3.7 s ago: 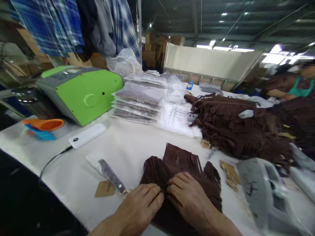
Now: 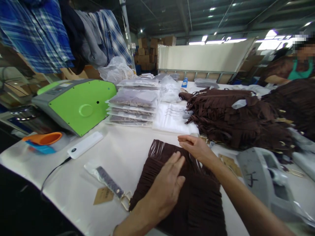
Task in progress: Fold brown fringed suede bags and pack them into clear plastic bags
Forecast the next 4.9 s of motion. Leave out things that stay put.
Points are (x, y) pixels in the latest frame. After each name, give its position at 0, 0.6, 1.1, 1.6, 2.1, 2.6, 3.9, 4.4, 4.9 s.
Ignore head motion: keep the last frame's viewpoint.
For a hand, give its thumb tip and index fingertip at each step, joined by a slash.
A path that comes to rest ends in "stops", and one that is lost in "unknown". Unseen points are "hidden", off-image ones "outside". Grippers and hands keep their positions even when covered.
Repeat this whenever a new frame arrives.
brown fringed suede bag: (181, 193) (182, 200) (181, 191) (186, 191) (186, 190) (188, 191) (177, 200) (172, 197) (172, 199)
left hand: (178, 177)/(181, 158) (191, 173)/(192, 159) (213, 160)/(212, 158) (224, 152)/(218, 149) (228, 153)/(228, 158) (229, 160)/(228, 162) (190, 179)/(198, 183) (186, 177)/(191, 177) (185, 178)/(184, 181)
right hand: (181, 143)/(178, 139) (236, 183)/(227, 179) (219, 168)/(221, 170) (228, 162)/(217, 155) (237, 166)/(236, 167) (240, 164)/(238, 170) (232, 193)/(226, 190) (196, 188)/(195, 188) (191, 198)/(184, 188)

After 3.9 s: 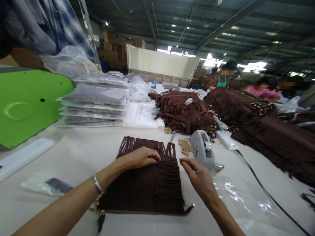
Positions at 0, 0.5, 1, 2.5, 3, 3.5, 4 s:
left hand: (155, 162)/(161, 163) (154, 162)/(157, 161) (152, 163)/(152, 166) (138, 141)/(135, 140) (117, 208)/(111, 206) (111, 185)/(120, 179) (118, 201)/(127, 179)
right hand: (183, 162)/(180, 162) (161, 169)/(161, 170) (155, 176)/(151, 170) (146, 142)/(146, 141) (141, 214)/(147, 216) (121, 200)/(121, 205) (130, 172)/(129, 174)

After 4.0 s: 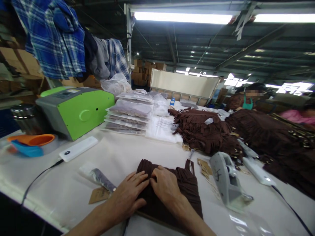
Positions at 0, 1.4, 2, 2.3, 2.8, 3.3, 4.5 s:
brown fringed suede bag: (170, 191) (169, 195) (170, 197) (164, 196) (162, 194) (167, 187) (164, 193)
left hand: (142, 202)/(151, 183) (188, 189)/(186, 190) (163, 187)/(165, 186) (185, 198)/(181, 188) (187, 196)/(185, 197) (165, 196)/(168, 173) (146, 202)/(147, 175)
right hand: (154, 178)/(153, 179) (193, 175)/(189, 175) (190, 207)/(191, 211) (193, 201)/(193, 199) (193, 204)/(190, 209) (176, 197)/(176, 173) (156, 208)/(157, 178)

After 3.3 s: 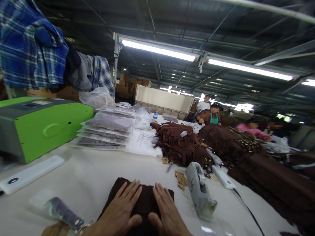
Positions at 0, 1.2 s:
brown fringed suede bag: (143, 206) (138, 214)
left hand: (140, 218)/(145, 190) (117, 230)/(121, 195)
right hand: (151, 216)/(153, 189) (128, 234)/(132, 196)

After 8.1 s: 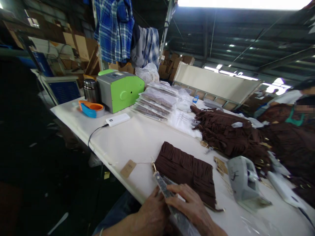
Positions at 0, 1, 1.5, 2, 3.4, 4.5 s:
wrist strap in plastic sleeve: (170, 200) hidden hidden (195, 191) (174, 185) (174, 185)
kraft paper hang tag: (128, 168) (128, 168) (128, 168) (128, 168) (160, 159) (166, 148)
right hand: (171, 205)/(164, 203) (184, 182)/(186, 188) unknown

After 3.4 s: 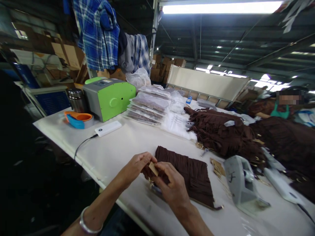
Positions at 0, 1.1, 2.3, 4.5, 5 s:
kraft paper hang tag: (153, 168) (160, 155) stops
left hand: (153, 156)/(156, 164) (154, 150)/(158, 152) (177, 195)/(180, 174) unknown
right hand: (156, 176)/(153, 170) (164, 150)/(163, 151) (173, 150)/(172, 145) unknown

